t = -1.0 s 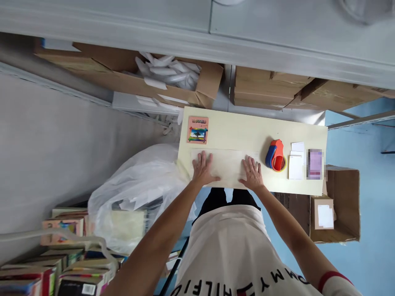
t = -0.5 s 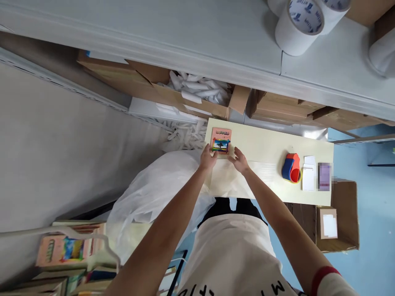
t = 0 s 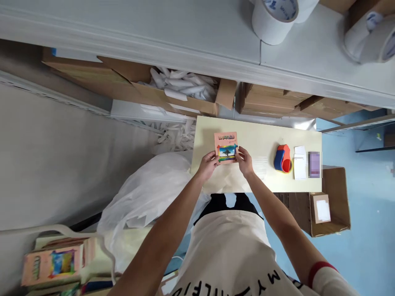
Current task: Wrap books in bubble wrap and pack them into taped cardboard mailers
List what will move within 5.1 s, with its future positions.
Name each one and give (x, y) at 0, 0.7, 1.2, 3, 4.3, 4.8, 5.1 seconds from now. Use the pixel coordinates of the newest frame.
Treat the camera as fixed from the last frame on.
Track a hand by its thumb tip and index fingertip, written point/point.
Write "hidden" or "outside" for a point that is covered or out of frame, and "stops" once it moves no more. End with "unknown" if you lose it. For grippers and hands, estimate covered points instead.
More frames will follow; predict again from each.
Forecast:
small pink picture book: (226, 148) (254, 168) (255, 169) (248, 164) (241, 166) (238, 164) (231, 158)
translucent bubble wrap sheet: (231, 174) (231, 174) (231, 174) (239, 166) (241, 168) (239, 167) (231, 160)
left hand: (220, 155)/(222, 153) (250, 178)/(248, 168) (253, 186)/(253, 172) unknown
right hand: (235, 154)/(237, 148) (263, 173)/(261, 172) (258, 179)/(262, 167) (242, 182)/(242, 172) (240, 182)/(242, 172) (243, 182)/(243, 174) (236, 177)/(236, 167)

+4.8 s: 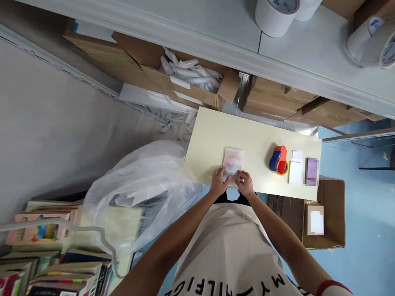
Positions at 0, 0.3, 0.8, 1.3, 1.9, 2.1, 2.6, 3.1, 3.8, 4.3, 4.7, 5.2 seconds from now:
small pink picture book: (233, 160) (226, 153) (209, 125) (208, 125) (211, 128) stops
translucent bubble wrap sheet: (233, 163) (225, 155) (209, 128) stops
left hand: (229, 176)/(226, 167) (222, 169)/(218, 161) (205, 145)/(203, 136) (207, 145)/(202, 135) (210, 169)/(206, 161) (214, 189)/(212, 182) (172, 272)/(172, 257) outside unknown
right hand: (235, 180)/(236, 171) (229, 173)/(230, 163) (213, 149)/(215, 137) (211, 150)/(215, 136) (228, 171)/(229, 161) (236, 180)/(235, 173) (195, 236)/(198, 225) outside outside outside outside outside

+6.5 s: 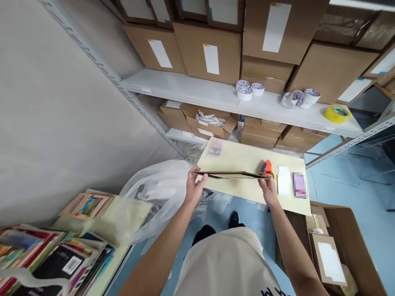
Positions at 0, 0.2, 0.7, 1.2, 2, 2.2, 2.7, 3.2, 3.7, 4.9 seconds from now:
cardboard mailer box with white labels: (232, 174) (236, 168) (237, 160) (237, 155) (238, 158) (239, 159) (240, 159) (237, 164) (238, 166) (241, 172)
orange and blue tape dispenser: (267, 169) (267, 169) (267, 169) (267, 169) (267, 169) (267, 169) (267, 169) (267, 169) (265, 171) (251, 166)

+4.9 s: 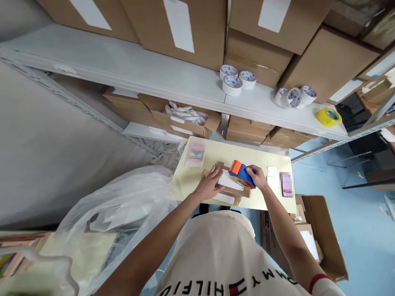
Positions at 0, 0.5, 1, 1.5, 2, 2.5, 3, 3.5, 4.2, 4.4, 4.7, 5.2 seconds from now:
cardboard mailer box with white labels: (232, 184) (224, 188) (224, 188) (224, 188) (224, 188) (225, 184) (230, 182) (227, 175) (226, 172) (229, 174) (231, 174) (226, 179)
orange and blue tape dispenser: (241, 174) (241, 178) (239, 180) (237, 181) (239, 180) (236, 179) (242, 179) (253, 177) (255, 178) (265, 182) (262, 182) (259, 190)
left hand: (223, 185)/(225, 172) (234, 173)/(233, 174) (230, 173)/(229, 176) (223, 166)/(227, 174) (208, 169)/(204, 174) (212, 171)/(212, 167) (218, 190)/(227, 165) (224, 191)/(225, 165) (240, 192)/(243, 183) (242, 194)/(243, 182) (246, 188)/(245, 169) (200, 178)/(194, 175)
right hand: (245, 168)/(244, 171) (245, 172)/(245, 175) (244, 174)/(244, 179) (242, 175)/(242, 179) (243, 176)/(248, 180) (239, 176)/(245, 179) (244, 179)/(248, 180) (253, 178)/(253, 177) (245, 178)/(246, 179) (247, 181)/(248, 181) (260, 193)/(263, 180) (236, 194)/(242, 175)

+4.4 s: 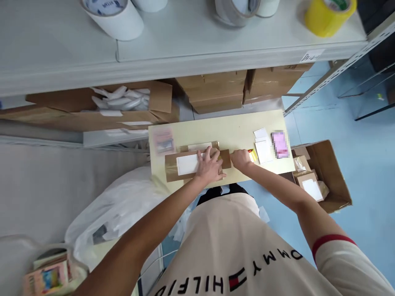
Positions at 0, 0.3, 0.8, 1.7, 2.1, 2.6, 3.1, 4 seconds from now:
cardboard mailer box with white labels: (196, 162) (194, 165) (192, 171) (189, 169) (190, 168) (188, 172) (190, 174) (189, 165)
left hand: (226, 174)/(225, 161) (228, 168)/(222, 146) (167, 175)/(165, 169) (166, 167)/(172, 161) (186, 181)/(179, 164) (163, 165)/(166, 161) (184, 180)/(175, 161) (189, 180)/(175, 160)
right hand: (227, 159)/(230, 158) (248, 165)/(249, 151) (220, 175)/(221, 154) (222, 163)/(223, 155) (219, 182)/(223, 165) (228, 165)/(239, 150) (211, 184)/(221, 161) (187, 187)/(168, 165)

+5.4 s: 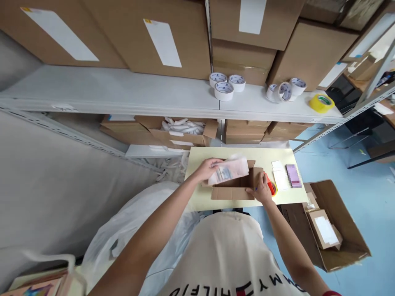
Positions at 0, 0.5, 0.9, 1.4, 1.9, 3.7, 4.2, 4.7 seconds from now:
small pink picture book: (231, 169) (237, 177) (237, 177) hidden hidden hidden hidden hidden
translucent bubble wrap sheet: (228, 170) (236, 178) (236, 178) hidden hidden hidden hidden hidden
cardboard mailer box with white labels: (235, 183) (238, 180) (234, 178) (234, 174) (233, 179) (229, 186) stops
orange and blue tape dispenser: (271, 187) (271, 187) (271, 187) (271, 187) (271, 187) (243, 177) stops
left hand: (219, 167)/(222, 164) (227, 174)/(228, 166) (212, 185)/(211, 174) (217, 180)/(215, 177) (216, 182)/(209, 171) unknown
right hand: (248, 187)/(261, 172) (248, 188)/(258, 171) (256, 188)/(255, 171) (251, 181)/(247, 174) (249, 175)/(245, 168) (247, 171)/(256, 177) stops

